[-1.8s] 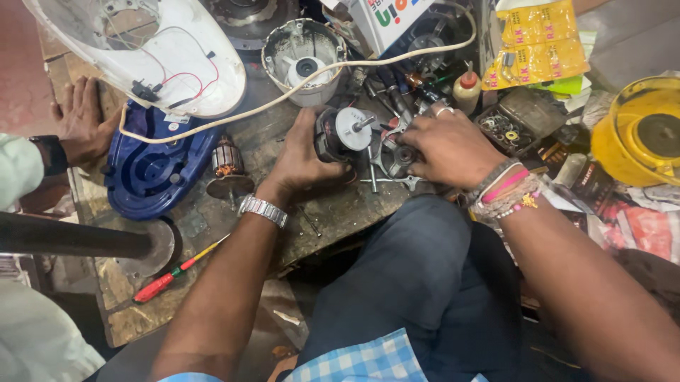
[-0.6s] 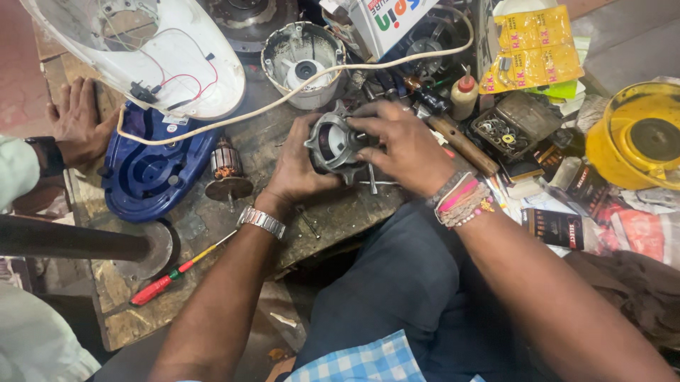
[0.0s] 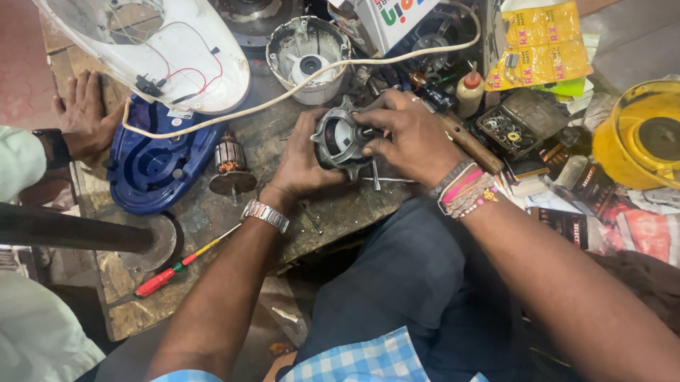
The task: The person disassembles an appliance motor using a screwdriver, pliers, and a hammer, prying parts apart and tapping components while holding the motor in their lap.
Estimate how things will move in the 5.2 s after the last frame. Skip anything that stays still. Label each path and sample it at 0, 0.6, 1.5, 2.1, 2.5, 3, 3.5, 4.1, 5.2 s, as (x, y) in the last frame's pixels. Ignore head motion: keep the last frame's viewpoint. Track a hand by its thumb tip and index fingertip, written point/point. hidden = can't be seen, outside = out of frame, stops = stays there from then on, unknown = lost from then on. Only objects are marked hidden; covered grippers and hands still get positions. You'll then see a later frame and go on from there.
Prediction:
electric motor with white fan: (336, 140) (341, 136) (340, 134) (336, 131) (334, 131) (334, 129) (328, 128) (342, 136) (335, 151)
grey metal motor end bracket: (345, 138) (351, 132) (351, 130) (344, 127) (341, 126) (343, 126) (335, 124) (351, 133) (342, 149)
steel rod tool: hidden hidden (416, 95) (389, 107) (357, 143) (399, 89) (382, 138) (420, 104) (420, 104)
left hand: (345, 173)/(329, 111) (345, 168)/(330, 105) (347, 164)/(330, 100) (350, 161)/(329, 100) (350, 164)/(328, 100) (351, 163)/(326, 101) (346, 161)/(321, 101) (347, 170)/(329, 105) (336, 190)/(322, 117)
right hand: (365, 151)/(357, 119) (436, 118)/(444, 99) (427, 101)/(429, 88) (398, 135)/(415, 127) (366, 167)/(384, 150) (403, 120)/(415, 121) (391, 163)/(403, 147) (372, 160)/(374, 105) (357, 166)/(349, 131)

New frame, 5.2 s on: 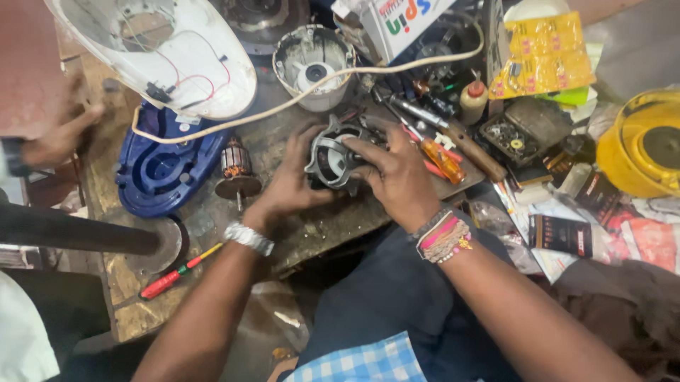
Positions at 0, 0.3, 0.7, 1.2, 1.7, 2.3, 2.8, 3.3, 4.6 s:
electric motor with white fan: (335, 157) (332, 161) (334, 138) (324, 136) stops
grey metal motor end bracket: (342, 155) (344, 171) (361, 148) (346, 146) (348, 156) (348, 153) (345, 154) (345, 156) (352, 150)
wooden-handled hammer: (465, 145) (465, 145) (465, 145) (465, 145) (459, 139) (459, 124) (422, 115) (422, 149) (436, 136)
left hand: (336, 196)/(322, 124) (337, 180)/(298, 126) (344, 171)/(294, 99) (329, 173)/(292, 104) (342, 148)/(296, 94) (339, 146)/(294, 102) (333, 147)/(293, 109) (333, 146)/(296, 109) (341, 147)/(296, 113)
right hand: (356, 172)/(348, 138) (350, 214)/(359, 150) (354, 181)/(387, 128) (332, 173)/(358, 125) (469, 149)/(473, 140) (453, 141)/(465, 113) (426, 137)/(432, 111) (407, 188)/(421, 154) (338, 184)/(370, 126)

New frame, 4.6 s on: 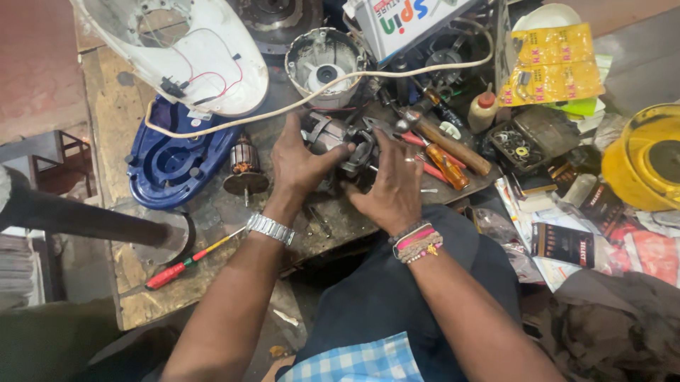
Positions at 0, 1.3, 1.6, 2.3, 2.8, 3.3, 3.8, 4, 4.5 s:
long thin bolt: (320, 222) (320, 222) (320, 222) (320, 222) (320, 222) (344, 195) (368, 167) (381, 153) (364, 152)
left hand: (348, 148)/(305, 112) (347, 150)/(309, 111) (348, 150)/(310, 109) (350, 150)/(308, 106) (349, 146)/(305, 101) stops
right hand: (344, 185)/(379, 128) (345, 183)/(378, 130) (349, 180)/(386, 129) (350, 187)/(384, 138) (347, 215)/(345, 204) (334, 234)/(332, 231) (388, 184)/(391, 174) (381, 172)/(382, 161) (380, 162)/(380, 154)

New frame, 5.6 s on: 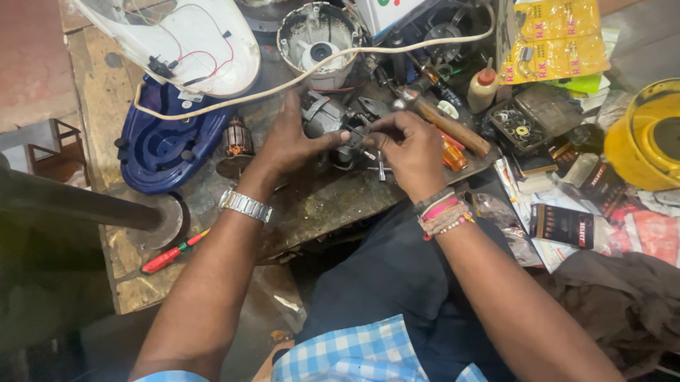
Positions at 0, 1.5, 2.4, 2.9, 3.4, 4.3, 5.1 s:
wooden-handled hammer: (444, 122) (411, 106) (383, 113) (418, 107) (432, 121) stops
right hand: (369, 134)/(375, 126) (404, 80)/(400, 79) (379, 107)/(375, 107) (412, 124)/(410, 104) (344, 141)/(355, 136) (354, 132)/(367, 129) (363, 120)/(369, 123)

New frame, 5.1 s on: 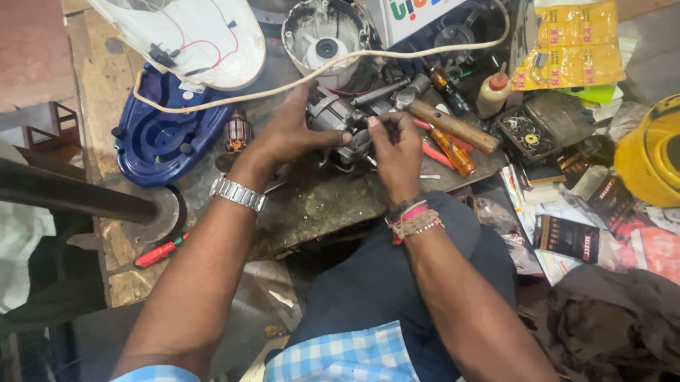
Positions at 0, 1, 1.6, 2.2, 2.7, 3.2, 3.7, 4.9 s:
electric motor with white fan: (338, 121) (340, 119) (345, 122) (337, 105) (333, 109) stops
grey metal motor end bracket: (355, 144) (351, 145) (355, 137) (349, 105) (344, 110) stops
left hand: (345, 142)/(317, 73) (348, 138)/(321, 73) (346, 123)/(320, 79) (329, 83)/(328, 92) (326, 84)/(325, 86) (325, 84)/(327, 84) (320, 80)/(321, 86) (321, 82)/(322, 91)
right hand: (371, 118)/(377, 121) (365, 126)/(379, 126) (353, 178)/(370, 179) (382, 162)/(390, 157) (373, 164)/(380, 158) (368, 139)/(377, 131) (376, 144)/(375, 129) (353, 159)/(353, 150)

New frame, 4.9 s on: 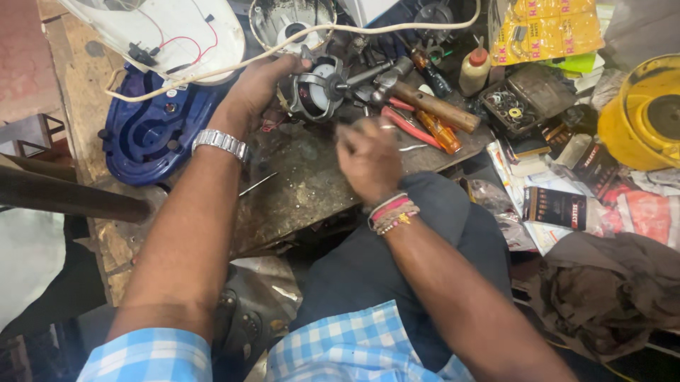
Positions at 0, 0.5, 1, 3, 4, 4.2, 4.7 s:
electric motor with white fan: (311, 89) (313, 87) (321, 91) (335, 100) stops
grey metal motor end bracket: (323, 88) (325, 87) (331, 94) (358, 121) stops
immersion heater with grey handle: hidden hidden hidden hidden (398, 70) (455, 47) (517, 49)
left hand: (301, 62)/(304, 72) (300, 61)/(308, 68) (318, 69)/(317, 58) (19, 65)/outside (337, 201)/(307, 158) (399, 287)/(406, 250) (421, 179)/(430, 160)
right hand: (340, 138)/(340, 130) (340, 133)/(340, 123) (393, 148)/(387, 135) (387, 169)/(388, 158) (408, 69)/(396, 28) (486, 32)/outside (543, 44)/(517, 20)

